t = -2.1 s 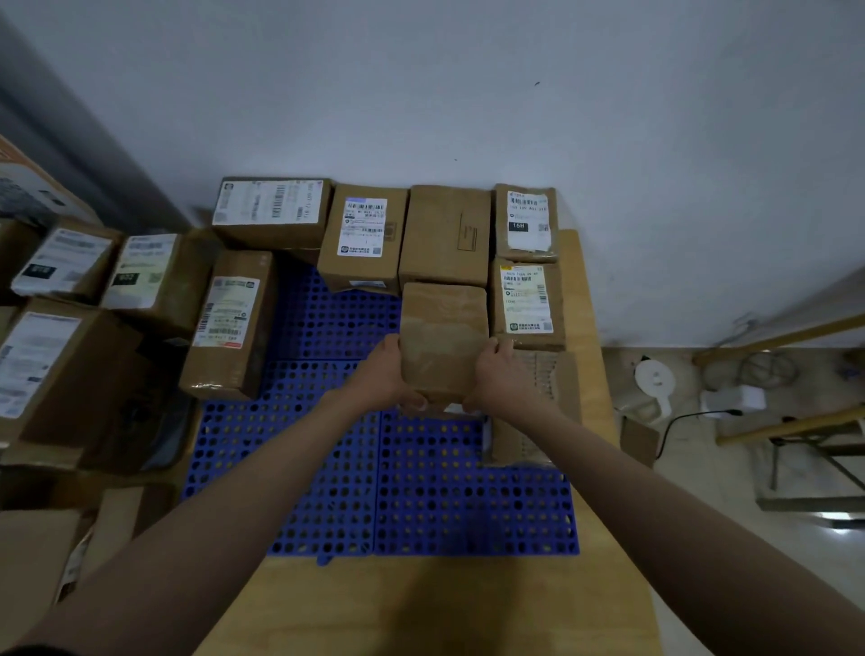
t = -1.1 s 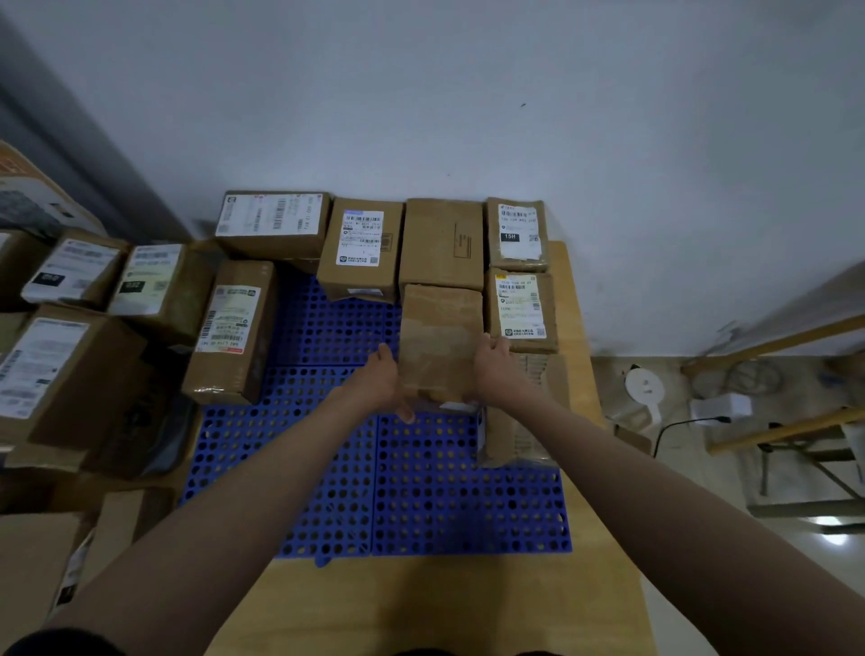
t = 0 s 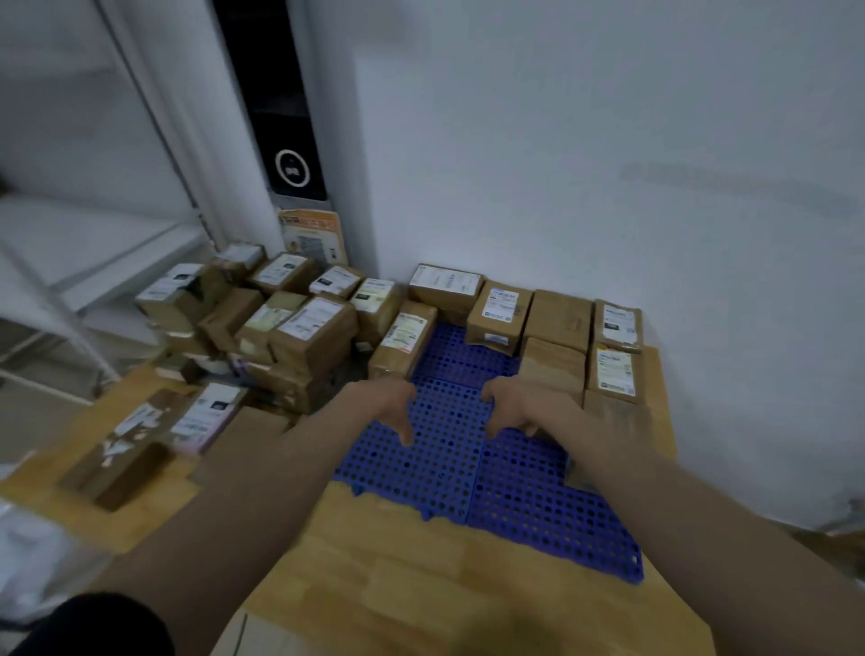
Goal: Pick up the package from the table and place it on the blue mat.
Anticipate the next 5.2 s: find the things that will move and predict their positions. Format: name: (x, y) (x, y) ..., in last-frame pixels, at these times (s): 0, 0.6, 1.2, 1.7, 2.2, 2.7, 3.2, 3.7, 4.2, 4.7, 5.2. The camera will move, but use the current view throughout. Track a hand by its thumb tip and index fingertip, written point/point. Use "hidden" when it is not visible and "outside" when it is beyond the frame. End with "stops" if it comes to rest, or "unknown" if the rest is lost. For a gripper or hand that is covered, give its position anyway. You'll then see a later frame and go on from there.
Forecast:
plain-topped brown box: (243, 442) (243, 442) (243, 442) (245, 446) (235, 447) (217, 444) (204, 438) (282, 474) (418, 542) (488, 520) (519, 474)
left hand: (413, 439)/(414, 394) (211, 492)/(220, 443) (174, 500)/(184, 462) (206, 482)/(204, 449) (200, 479)/(209, 445) (176, 482)/(190, 445) (153, 482)/(175, 437) (210, 518)/(255, 456) (372, 599)/(379, 525) (460, 580)/(449, 516) (497, 513)/(485, 468)
right hand: (486, 432)/(491, 406) (283, 457)/(301, 457) (232, 470)/(252, 443) (224, 457)/(259, 440) (227, 452)/(256, 433) (190, 462)/(232, 435) (163, 482)/(227, 429) (240, 536)/(299, 482) (401, 623)/(451, 557) (495, 590)/(523, 526) (528, 527)/(556, 485)

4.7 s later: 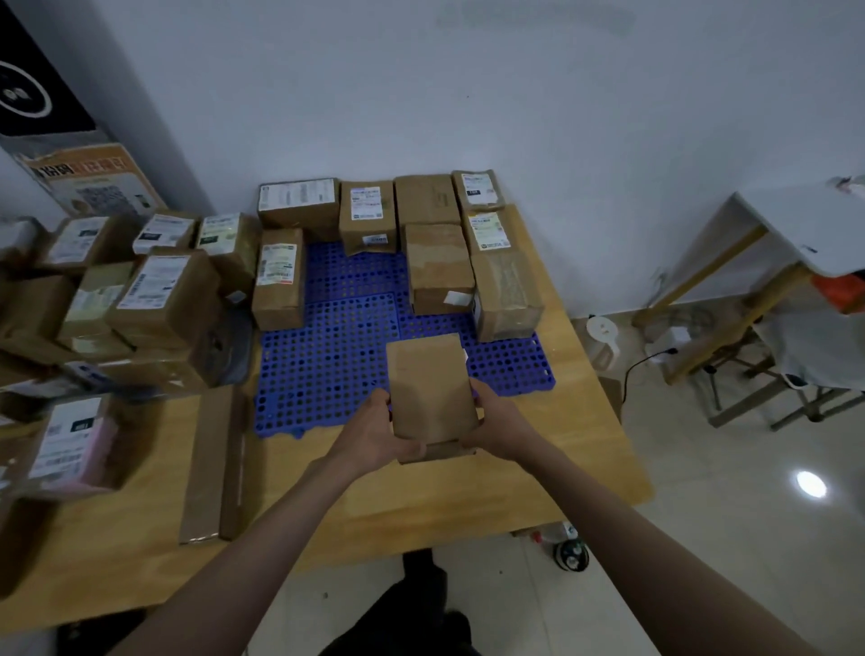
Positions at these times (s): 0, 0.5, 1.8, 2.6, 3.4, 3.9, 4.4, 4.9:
plain-topped brown box: (431, 392) (442, 347) (445, 339) (440, 353) (526, 370) (507, 363) (509, 356) (510, 354)
left hand: (428, 446)/(397, 404) (436, 384)/(412, 354) (440, 365)/(417, 339) (439, 381)/(411, 351) (496, 390)/(494, 343) (479, 371)/(464, 364) (498, 360)/(484, 343) (463, 380)/(451, 363)
right hand: (458, 439)/(462, 382) (464, 383)/(474, 341) (467, 361)/(478, 324) (466, 386)/(472, 355) (521, 401)/(540, 385) (550, 375)/(575, 357) (549, 372)/(561, 356) (527, 348)/(523, 331)

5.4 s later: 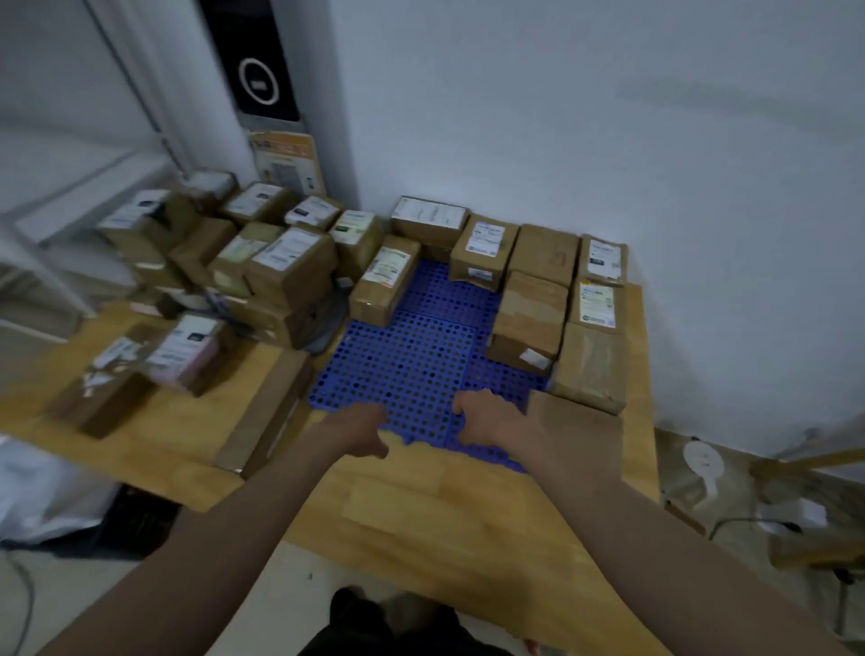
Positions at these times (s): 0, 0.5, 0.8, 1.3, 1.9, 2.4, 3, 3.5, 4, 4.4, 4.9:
small pink-sided box with 15H label: (188, 352) (188, 352) (188, 352) (188, 352) (198, 355) (194, 360) (175, 356) (210, 358) (301, 352) (349, 346) (351, 335)
left hand: (388, 447)/(387, 411) (244, 458)/(243, 429) (155, 460)/(161, 432) (112, 435)/(120, 414) (148, 368)/(151, 342) (160, 377)/(158, 343) (116, 394)/(136, 346) (142, 405)/(176, 348) (249, 394)/(274, 347) (318, 375)/(328, 346) (322, 359)/(331, 334)
right hand: (470, 432)/(462, 417) (309, 435)/(312, 414) (232, 442)/(238, 426) (177, 417)/(188, 400) (177, 379)/(194, 370) (167, 381)/(180, 360) (124, 403)/(173, 355) (153, 413)/(190, 372) (267, 407)/(307, 360) (343, 388)/(368, 362) (351, 372)/(371, 350)

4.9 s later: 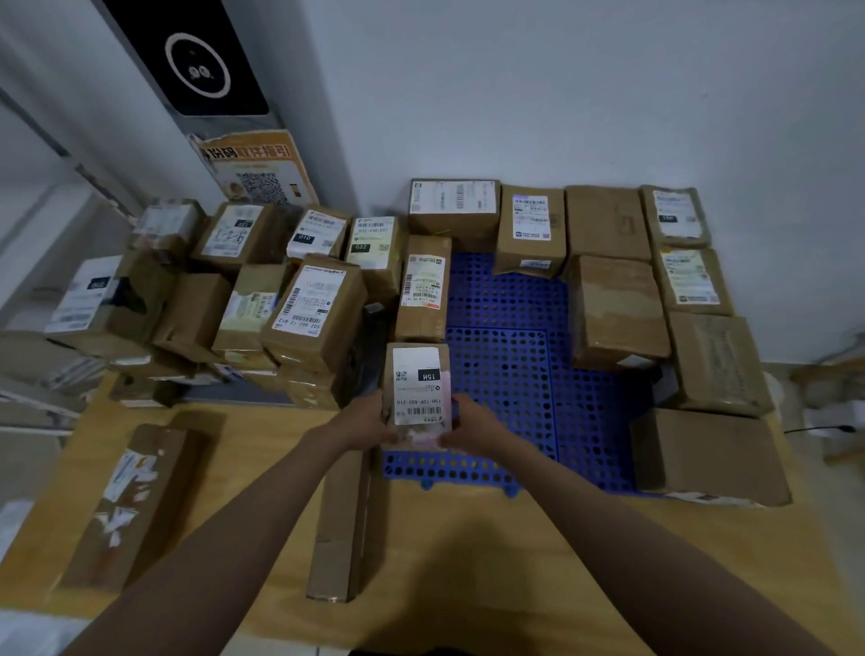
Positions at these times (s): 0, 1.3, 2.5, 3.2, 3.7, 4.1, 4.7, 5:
brown box with large white label: (315, 314) (315, 314) (315, 314) (315, 314) (318, 304) (318, 303) (343, 309) (408, 312)
left hand: (402, 440)/(397, 398) (399, 422)/(402, 373) (325, 468)/(316, 426) (265, 414)/(251, 375) (292, 359)/(289, 319) (298, 357)/(288, 313) (326, 372)/(304, 315) (390, 380)/(385, 318)
right hand: (440, 443)/(447, 403) (438, 426)/(444, 396) (386, 466)/(390, 441) (314, 395)/(328, 393) (302, 352)/(316, 330) (311, 344)/(333, 324) (333, 371)/(353, 327) (396, 372)/(437, 331)

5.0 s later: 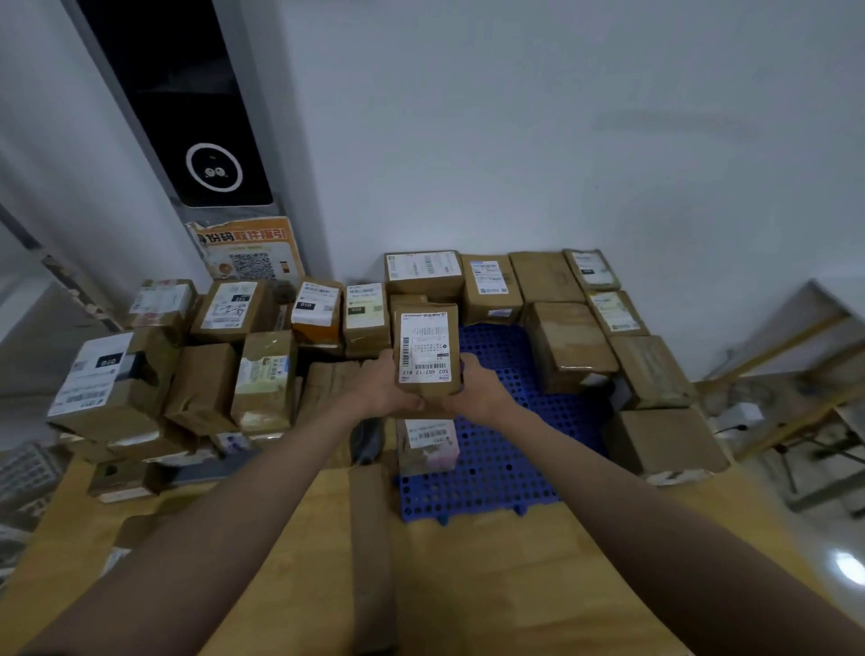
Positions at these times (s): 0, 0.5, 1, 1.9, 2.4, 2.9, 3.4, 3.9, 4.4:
brown box with large white label: (427, 350) (478, 332) (465, 304) (457, 307) (452, 319) stops
left hand: (427, 406)/(408, 358) (488, 374)/(468, 336) (478, 334)/(454, 302) (467, 329)/(450, 306) (454, 342)/(434, 318) (450, 339)/(433, 318) (453, 371)/(437, 356) (385, 436)/(363, 426) (245, 578)/(216, 556)
right hand: (433, 397)/(457, 361) (497, 367)/(508, 336) (478, 327)/(485, 308) (478, 331)/(477, 313) (473, 339)/(473, 326) (473, 343)/(481, 330) (505, 361)/(495, 341) (424, 396)/(420, 378) (287, 532)/(288, 503)

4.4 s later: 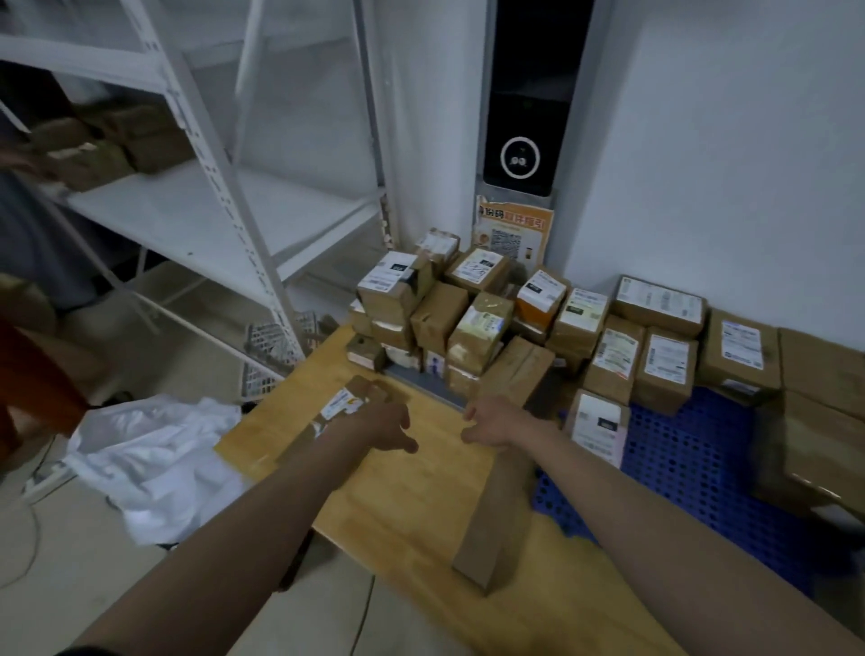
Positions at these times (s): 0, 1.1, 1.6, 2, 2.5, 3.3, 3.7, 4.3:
long brown box with torn labels: (335, 417) (347, 443) (350, 455) (354, 456) (396, 482) (607, 599) (672, 596) (665, 512)
left hand: (418, 446)/(404, 423) (312, 447)/(296, 418) (323, 455)/(314, 434) (320, 473)/(316, 445) (341, 520)/(348, 480) outside/(603, 631) outside/(679, 639) (695, 528)/(672, 515)
right hand: (458, 433)/(464, 417) (316, 429)/(337, 424) (324, 446)/(352, 435) (317, 466)/(353, 439) (355, 528)/(389, 485) outside outside/(748, 647) (711, 534)/(724, 518)

